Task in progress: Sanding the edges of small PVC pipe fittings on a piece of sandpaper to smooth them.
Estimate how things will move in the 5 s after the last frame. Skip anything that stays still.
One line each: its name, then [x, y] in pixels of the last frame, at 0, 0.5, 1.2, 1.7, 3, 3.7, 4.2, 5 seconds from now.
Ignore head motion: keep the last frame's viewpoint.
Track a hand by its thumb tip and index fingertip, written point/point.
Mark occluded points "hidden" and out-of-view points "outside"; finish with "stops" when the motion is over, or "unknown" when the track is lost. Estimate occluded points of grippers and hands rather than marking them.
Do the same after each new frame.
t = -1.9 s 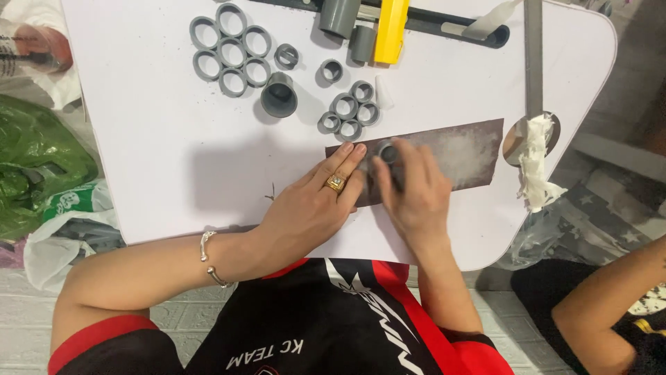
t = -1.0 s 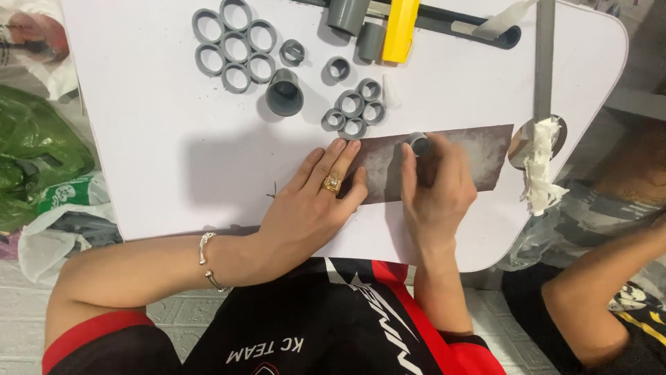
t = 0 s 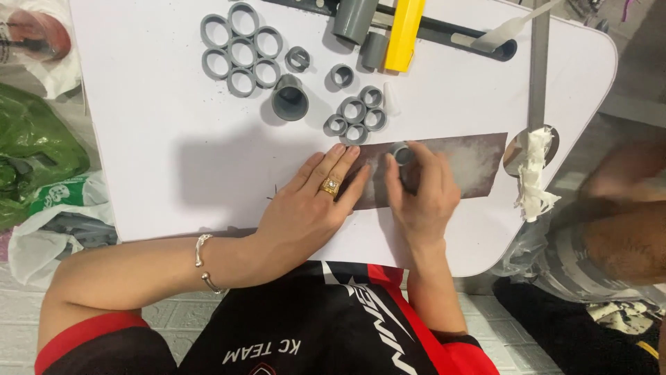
short gray PVC pipe ring: [403, 156] [396, 164] [394, 159] [394, 174] [397, 189] [388, 178] [386, 172] [402, 168]
left hand: [346, 206]/[365, 172] [346, 204]/[360, 165] [350, 204]/[360, 162] [350, 205]/[361, 163] [353, 206]/[360, 163] [350, 209]/[359, 166] [350, 197]/[367, 154] [354, 205]/[368, 155]
right hand: [391, 154]/[409, 144] [386, 163]/[401, 154] [383, 157]/[399, 147] [381, 173]/[399, 163] [388, 187]/[402, 176] [378, 178]/[391, 164] [380, 175]/[393, 161] [392, 171]/[407, 155]

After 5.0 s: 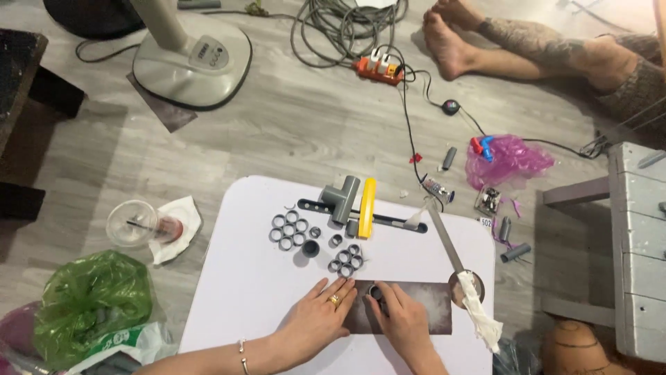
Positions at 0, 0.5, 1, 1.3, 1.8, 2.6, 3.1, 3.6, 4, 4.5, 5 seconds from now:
short gray PVC pipe ring: [376, 293] [376, 292] [374, 299] [368, 302] [382, 291] [384, 292] [374, 305] [377, 323] [372, 317] [381, 297] [374, 307]
right hand: [369, 296]/[377, 283] [367, 296]/[376, 284] [365, 304]/[375, 291] [361, 308]/[368, 293] [374, 298]/[383, 284] [377, 297]/[384, 285] [367, 309]/[374, 296] [372, 326]/[375, 313] [369, 320]/[370, 306] [377, 302]/[381, 288] [369, 311]/[372, 296]

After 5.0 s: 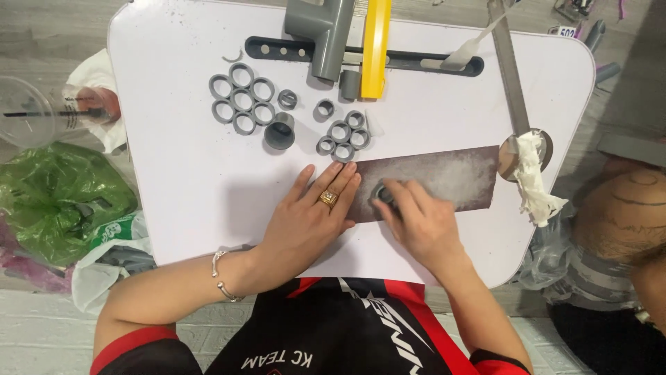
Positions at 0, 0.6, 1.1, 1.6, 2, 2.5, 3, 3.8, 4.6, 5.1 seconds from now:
short gray PVC pipe ring: [384, 195] [403, 203] [399, 185] [382, 205] [390, 201] [417, 186] [390, 204] [412, 192] [386, 200] [403, 202]
left hand: [352, 220]/[356, 178] [353, 220]/[357, 178] [351, 222]/[356, 178] [352, 222]/[357, 179] [351, 223]/[357, 180] [346, 224]/[366, 191] [344, 223]/[365, 194] stops
right hand: [378, 199]/[382, 182] [399, 208]/[401, 190] [393, 191]/[401, 173] [375, 209]/[382, 192] [382, 204]/[390, 189] [408, 185]/[422, 174] [384, 206]/[392, 194] [404, 191]/[417, 181] [377, 200]/[388, 187] [392, 203]/[404, 190]

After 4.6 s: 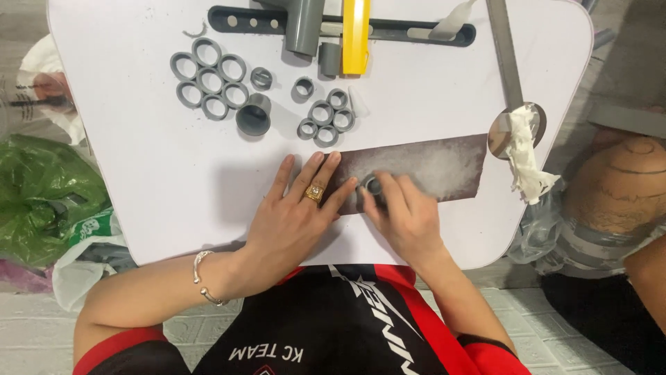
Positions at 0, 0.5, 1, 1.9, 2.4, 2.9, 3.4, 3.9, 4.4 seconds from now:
short gray PVC pipe ring: [373, 185] [390, 186] [376, 181] [383, 167] [350, 143] [355, 139] stops
dark sandpaper sheet: [407, 174] [405, 177] [405, 177] [401, 182] [396, 187] stops
cluster of five small gray PVC rings: [327, 118] [327, 118] [327, 118] [327, 118] [329, 119] [327, 132] [329, 136] stops
left hand: [331, 214]/[352, 182] [329, 216]/[351, 184] [330, 215]/[351, 184] [329, 221]/[348, 187] [320, 166]/[318, 139] [317, 161]/[323, 141] [321, 159]/[325, 132] [305, 155]/[315, 113] [314, 154]/[318, 114]
right hand: [363, 186]/[374, 171] [379, 188]/[391, 174] [369, 182]/[378, 167] [378, 175]/[389, 156] [353, 156]/[357, 133] [356, 149]/[359, 126] [362, 147]/[358, 124] [359, 153]/[358, 124] [359, 152]/[359, 124]

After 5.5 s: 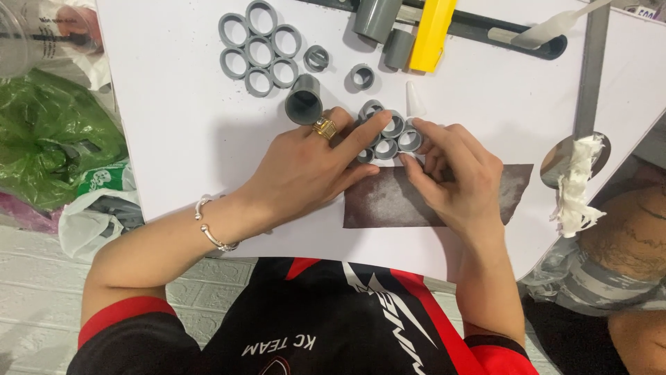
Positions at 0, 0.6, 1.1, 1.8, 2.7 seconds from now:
short gray PVC pipe ring: [409, 140] [411, 141] [411, 142] [377, 212] [365, 216]
left hand: [376, 168]/[383, 115] [377, 166]/[383, 120] [377, 167]/[384, 120] [369, 215]/[360, 174] [356, 215]/[362, 172]
right hand: [407, 150]/[414, 128] [406, 150]/[413, 126] [406, 152]/[412, 128] [371, 217]/[383, 200] [361, 220]/[364, 203]

